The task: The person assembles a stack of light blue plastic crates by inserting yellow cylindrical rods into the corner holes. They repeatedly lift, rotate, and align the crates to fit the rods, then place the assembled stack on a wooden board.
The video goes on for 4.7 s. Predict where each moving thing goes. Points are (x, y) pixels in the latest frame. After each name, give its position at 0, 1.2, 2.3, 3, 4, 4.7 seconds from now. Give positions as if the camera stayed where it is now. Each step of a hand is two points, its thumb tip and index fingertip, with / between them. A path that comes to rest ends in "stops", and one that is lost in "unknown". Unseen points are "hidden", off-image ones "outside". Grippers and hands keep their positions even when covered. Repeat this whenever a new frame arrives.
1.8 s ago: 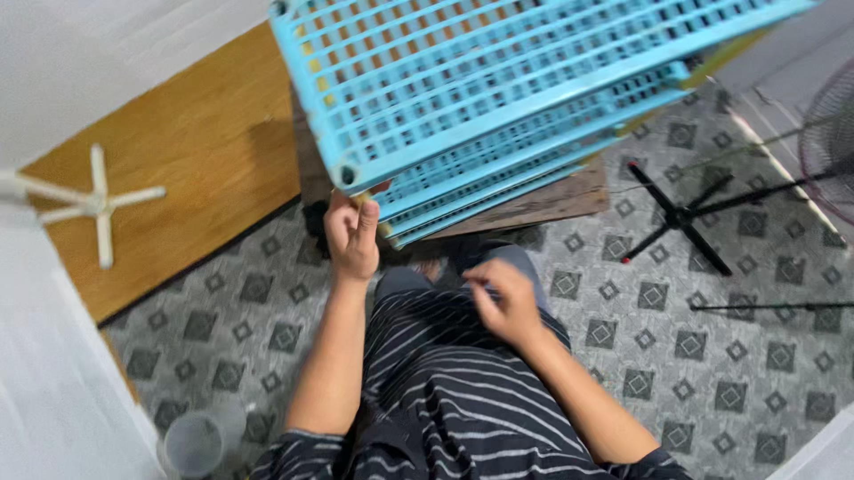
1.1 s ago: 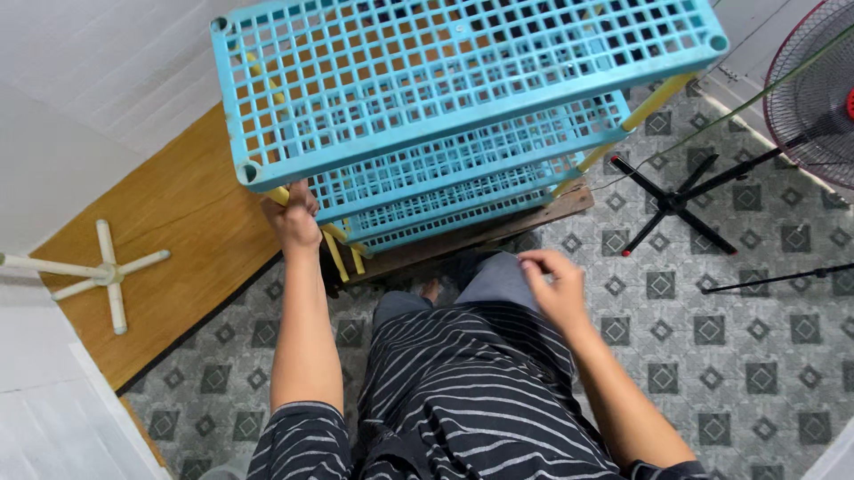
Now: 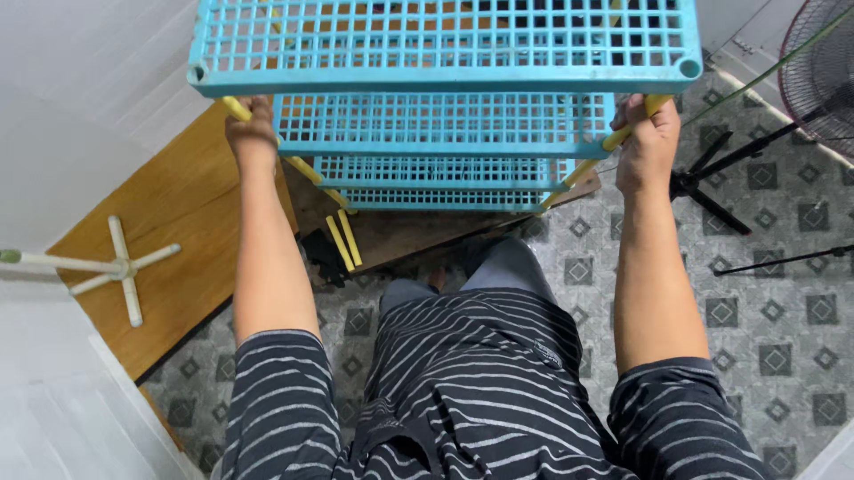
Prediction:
light blue plastic crate stack with yellow rods: (443, 93) (443, 68) (442, 58) (440, 47) (469, 53) (465, 63)
left hand: (261, 95)/(267, 111) (526, 81)/(581, 27) (634, 70)/(722, 17) (614, 78)/(673, 38) (605, 84)/(663, 48) (598, 95)/(652, 63)
right hand: (634, 95)/(631, 104) (618, 84)/(616, 70) (606, 95)/(608, 72) (612, 65)/(613, 69) (622, 71)/(621, 83) (595, 90)/(616, 84)

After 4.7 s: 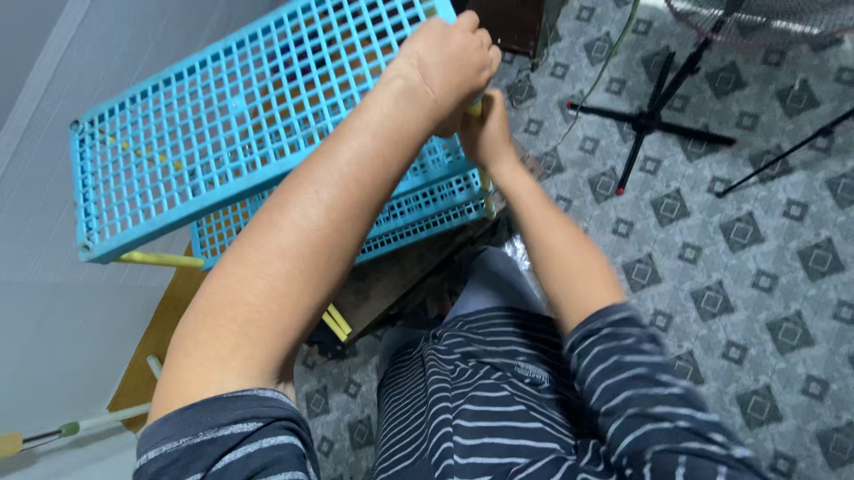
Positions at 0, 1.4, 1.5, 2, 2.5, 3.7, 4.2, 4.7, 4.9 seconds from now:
light blue plastic crate stack with yellow rods: (300, 147) (271, 197) (271, 197) (271, 197) (271, 197) (344, 186) (337, 191) (288, 224) (278, 233)
left hand: (440, 113)/(472, 65) (411, 344)/(444, 337) (397, 331)/(428, 323) (390, 319)/(402, 313) (407, 240)/(395, 220) (511, 111)/(517, 122) (509, 129)/(514, 142) (438, 201)/(446, 196) (409, 227)/(405, 236)
right hand: (452, 102)/(468, 88) (442, 370)/(436, 409) (425, 338)/(426, 378) (449, 284)/(447, 290) (458, 286)/(458, 261) unknown

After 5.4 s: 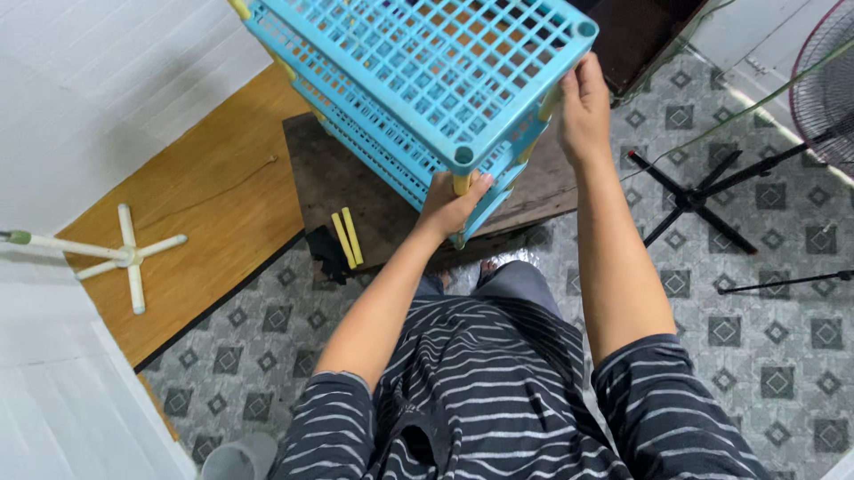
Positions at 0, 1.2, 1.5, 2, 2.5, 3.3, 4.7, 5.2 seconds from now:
light blue plastic crate stack with yellow rods: (427, 93) (458, 82) (427, 60) (482, 62) (488, 90) (492, 80) (487, 95) (542, 65)
left hand: (490, 178)/(476, 195) (392, 163)/(392, 173) (361, 161)/(358, 159) (387, 132)/(389, 149) (401, 173)/(403, 162) (428, 142)/(448, 139) (534, 198)/(530, 189) (541, 239)/(542, 224)
right hand: (565, 65)/(558, 57) (519, 149)/(520, 135) (493, 157)/(490, 132) (498, 191)/(497, 173) (462, 186)/(457, 185) (463, 181)/(454, 164) (658, 127)/(579, 92) (496, 289)/(515, 248)

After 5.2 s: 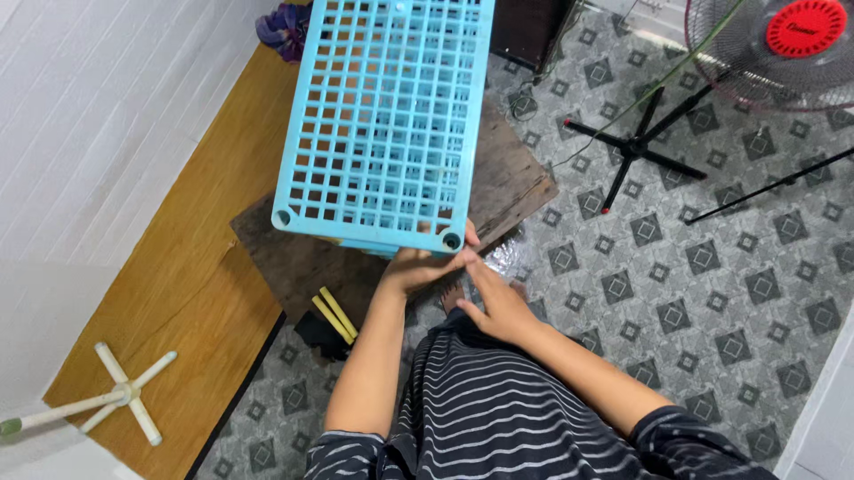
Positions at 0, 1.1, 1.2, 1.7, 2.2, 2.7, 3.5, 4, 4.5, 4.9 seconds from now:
light blue plastic crate stack with yellow rods: (387, 120) (383, 156) (395, 150) (352, 150) (352, 149) (352, 162) (352, 160) (342, 153) (337, 167) (332, 171)
left hand: (473, 257)/(469, 242) (475, 284)/(461, 285) (482, 285)/(468, 283) (440, 197)/(434, 181) (449, 230)/(427, 240) (452, 205)/(452, 190) (463, 243)/(446, 198) (471, 206)/(463, 197) (458, 195)/(447, 187) (399, 269)/(382, 249)
right hand: (461, 305)/(465, 260) (496, 283)/(496, 245) (486, 231)/(496, 194) (430, 168)/(427, 181) (425, 168)/(412, 174) (431, 157)/(434, 185) (416, 131)/(397, 133) (398, 153)/(376, 136) (383, 132)/(368, 121) (434, 186)/(389, 192)

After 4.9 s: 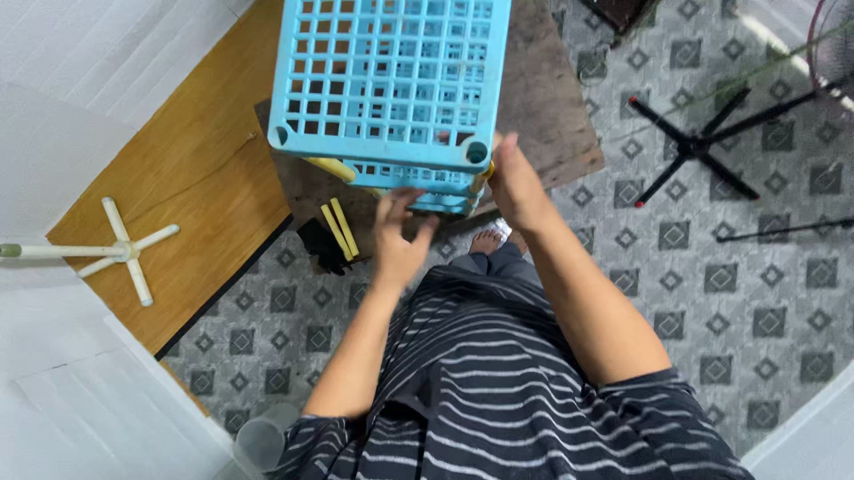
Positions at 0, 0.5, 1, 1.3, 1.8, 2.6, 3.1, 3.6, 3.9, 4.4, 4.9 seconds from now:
light blue plastic crate stack with yellow rods: (398, 87) (408, 54) (442, 67) (484, 61) (420, 86) (359, 70) (349, 57) (356, 53) (351, 53) (360, 62) (354, 48)
left hand: (434, 215)/(422, 190) (244, 150)/(277, 120) (335, 144)/(366, 128) (449, 188)/(455, 165) (523, 189)/(510, 157) (548, 196)/(545, 162) (500, 199)/(499, 166) (497, 153)/(501, 134) (488, 157)/(503, 130) (427, 141)/(407, 72) (419, 77)/(409, 33)
right hand: (510, 136)/(451, 129) (463, 164)/(469, 177) (521, 151)/(521, 171) (611, 103)/(599, 111) (590, 7)/(588, 20) (530, 211)/(547, 184) (494, 189)/(495, 159) (508, 167)/(505, 178) (504, 170)/(505, 166) (485, 194)/(479, 168) (526, 117)/(521, 125)

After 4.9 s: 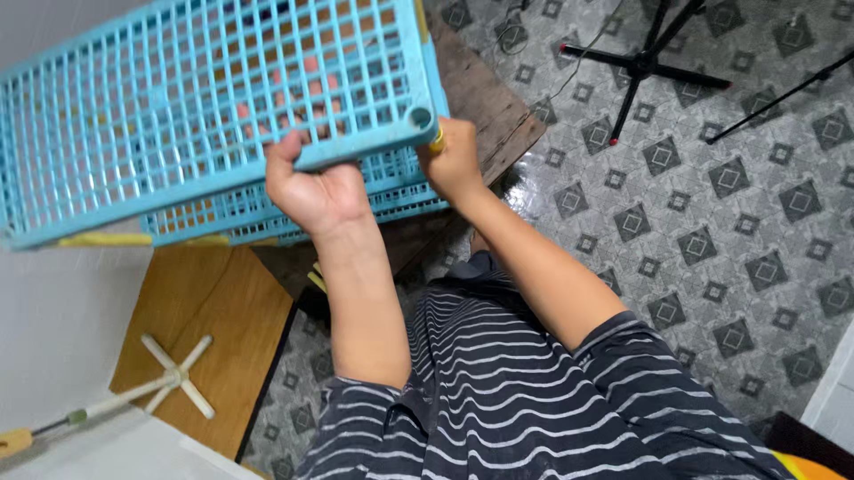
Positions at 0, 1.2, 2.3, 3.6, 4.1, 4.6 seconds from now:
light blue plastic crate stack with yellow rods: (233, 127) (270, 153) (270, 153) (265, 169) (258, 155) (256, 170)
left hand: (285, 133)/(266, 98) (436, 243)/(439, 228) (536, 306)/(526, 300) (106, 246)/(97, 242) (179, 251)/(177, 247) (279, 255)/(283, 248)
right hand: (407, 126)/(409, 133) (577, 288)/(586, 277) (495, 331)/(458, 308) (450, 143)/(462, 130) unknown

